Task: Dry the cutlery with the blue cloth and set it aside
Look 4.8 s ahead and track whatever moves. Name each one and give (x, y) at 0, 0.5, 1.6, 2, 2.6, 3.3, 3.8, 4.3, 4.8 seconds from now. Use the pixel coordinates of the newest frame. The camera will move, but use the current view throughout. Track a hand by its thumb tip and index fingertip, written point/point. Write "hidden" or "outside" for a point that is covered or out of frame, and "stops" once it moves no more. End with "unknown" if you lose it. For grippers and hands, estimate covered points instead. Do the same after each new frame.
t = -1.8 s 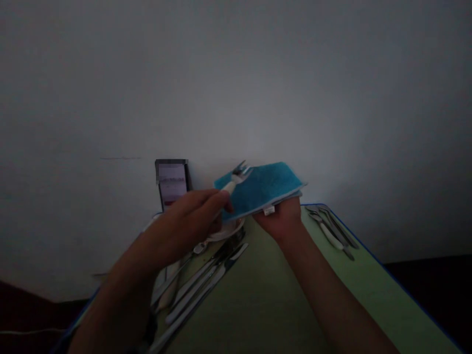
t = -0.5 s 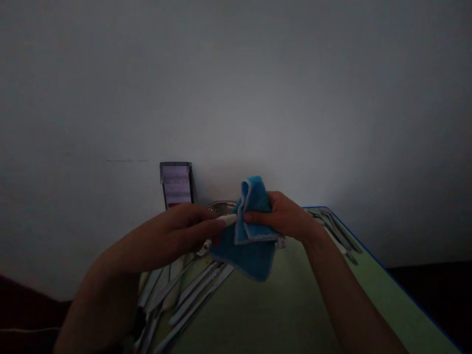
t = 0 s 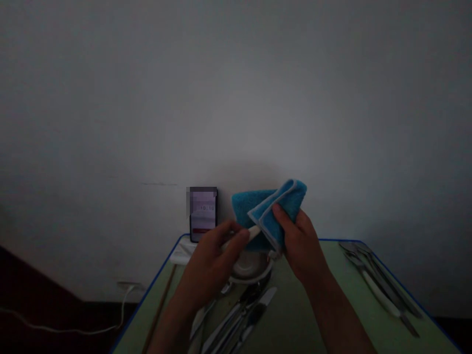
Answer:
white-handled fork: (253, 232) (231, 211) (242, 225) (244, 222) (232, 218) (241, 225) (240, 228) (246, 227) (259, 226)
blue cloth: (269, 214) (251, 211) (265, 222) (263, 227) (258, 231) (257, 221) (258, 220) (259, 214) (278, 215)
left hand: (248, 232)/(245, 241) (225, 211)/(223, 211) (242, 223)/(245, 234) (242, 223)/(237, 238) (231, 217)/(225, 224) (238, 229)/(245, 239) (244, 231)/(252, 229) (244, 232)/(248, 239) (258, 235)/(262, 238)
right hand: (275, 206)/(267, 210) (252, 201)/(255, 211) (263, 205)/(271, 216) (262, 212)/(264, 213) (255, 208)/(261, 225) (260, 203)/(271, 223) (259, 218)/(257, 215) (264, 203)/(264, 217) (295, 200)/(281, 195)

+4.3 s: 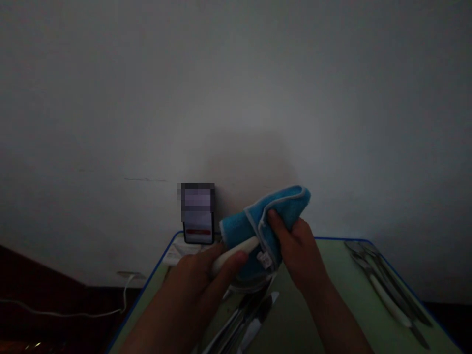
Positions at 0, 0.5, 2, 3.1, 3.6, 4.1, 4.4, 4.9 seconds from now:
white-handled fork: (246, 247) (264, 247) outside outside outside outside outside outside
blue cloth: (263, 228) (287, 228) (383, 301) (418, 336) outside outside outside outside
left hand: (244, 257)/(249, 262) (263, 264)/(266, 261) outside unknown
right hand: (270, 214)/(269, 230) (309, 210)/(292, 202) (422, 297)/(376, 278) (455, 317)/(410, 327) (469, 333)/outside outside/(425, 326) outside outside

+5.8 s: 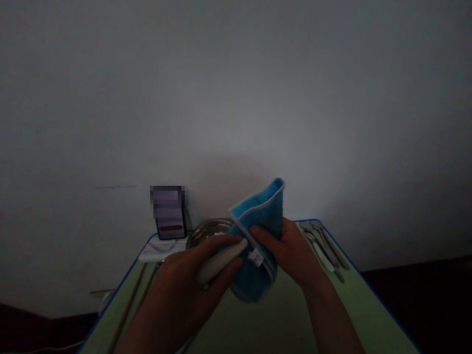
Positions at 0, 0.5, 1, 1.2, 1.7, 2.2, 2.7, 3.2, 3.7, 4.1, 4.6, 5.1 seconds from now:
white-handled fork: (236, 250) (235, 248) (231, 240) (229, 237) (230, 235) (230, 243) (234, 247) (231, 258) (222, 268) (200, 259) (212, 265) (214, 267)
blue cloth: (258, 236) (256, 237) (267, 215) (258, 221) (265, 226) (243, 236) (242, 226) (256, 243) (264, 251) (272, 230) (269, 234) (267, 238)
left hand: (238, 262)/(240, 240) (237, 260)/(238, 240) (232, 252)/(230, 234) (229, 250)/(227, 233) (231, 247)/(228, 232) (235, 251)/(234, 237) (238, 256)/(238, 243) (235, 270)/(238, 251) (218, 285)/(227, 264) (195, 273)/(200, 254) (206, 281)/(215, 261) (209, 283)/(214, 261)
right hand: (253, 228)/(254, 233) (260, 219)/(258, 235) (291, 201)/(276, 200) (278, 210)/(273, 205) (282, 204)/(261, 204) (261, 213)/(243, 222) (251, 218)/(243, 226) (255, 229)/(258, 247) (269, 255)/(266, 261) (278, 233)/(268, 231) (264, 243)/(258, 237) (263, 247)/(257, 242)

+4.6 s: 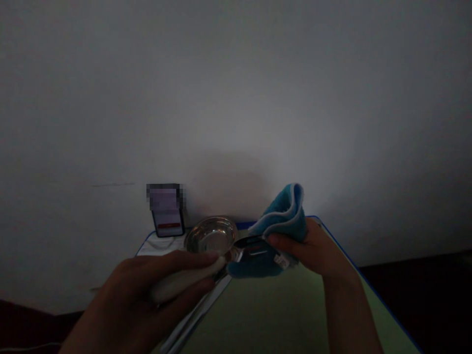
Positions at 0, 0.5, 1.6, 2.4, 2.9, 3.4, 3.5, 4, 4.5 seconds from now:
blue cloth: (273, 232) (271, 236) (270, 240) (270, 242) (270, 244) stops
left hand: (208, 282)/(218, 261) (212, 284)/(216, 261) (204, 284)/(205, 263) (205, 285)/(209, 262) (206, 283)/(203, 265) stops
right hand: (268, 241)/(261, 235) (267, 246)/(261, 241) (270, 247)/(263, 244) (271, 249)/(264, 250) (272, 251)/(264, 254) (273, 253)/(261, 251) (273, 253)/(261, 251) (273, 255)/(262, 254) (273, 258)/(262, 253)

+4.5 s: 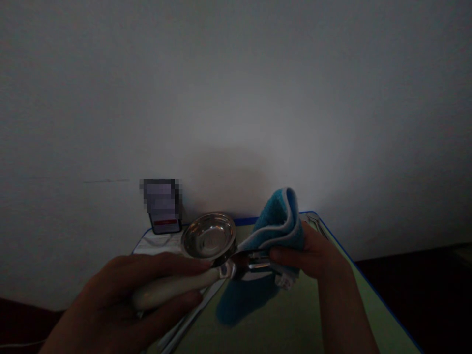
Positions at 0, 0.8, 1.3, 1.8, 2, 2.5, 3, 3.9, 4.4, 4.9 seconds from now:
white-handled fork: (207, 277) (207, 278) (207, 278) (207, 278) (209, 281) (206, 279) (206, 280) (206, 283) (206, 287) (207, 288)
blue cloth: (267, 247) (267, 247) (267, 247) (267, 247) (262, 251) (264, 251) (263, 252) (263, 254) (261, 257) (261, 258)
left hand: (191, 285)/(191, 267) (193, 287)/(192, 268) (195, 288)/(193, 269) (194, 288)/(192, 272) (192, 294)/(195, 272) (188, 293)/(193, 271) (188, 291)/(194, 269) (184, 288)/(190, 271) (186, 293)/(190, 276) (181, 296)/(191, 279)
right hand: (269, 259)/(258, 254) (270, 261)/(257, 254) (269, 261)/(259, 257) (268, 262)/(259, 259) (265, 264)/(256, 258) (273, 265)/(254, 244) (272, 273)/(251, 246) (272, 272)/(252, 251) (273, 268)/(255, 248) (273, 269)/(256, 254)

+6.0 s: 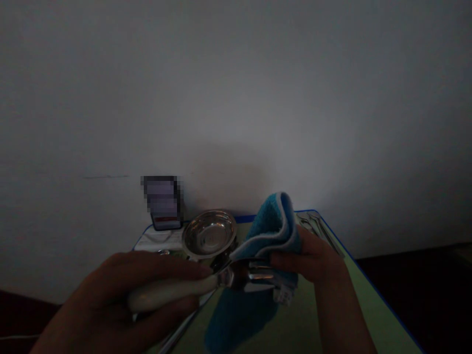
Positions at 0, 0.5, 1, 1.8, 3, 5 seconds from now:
white-handled fork: (206, 284) (205, 285) (204, 286) (192, 261) (216, 248) (220, 232)
blue cloth: (260, 258) (259, 258) (259, 259) (270, 247) (236, 232) (248, 217)
left hand: (184, 293)/(192, 273) (190, 294)/(192, 275) (189, 293)/(190, 277) (182, 267)/(184, 254) (221, 258)/(224, 242) (239, 284)/(241, 263)
right hand: (269, 264)/(255, 251) (270, 266)/(253, 251) (268, 264)/(254, 250) (303, 222)/(280, 230) (236, 218)/(238, 233) (251, 210)/(249, 218)

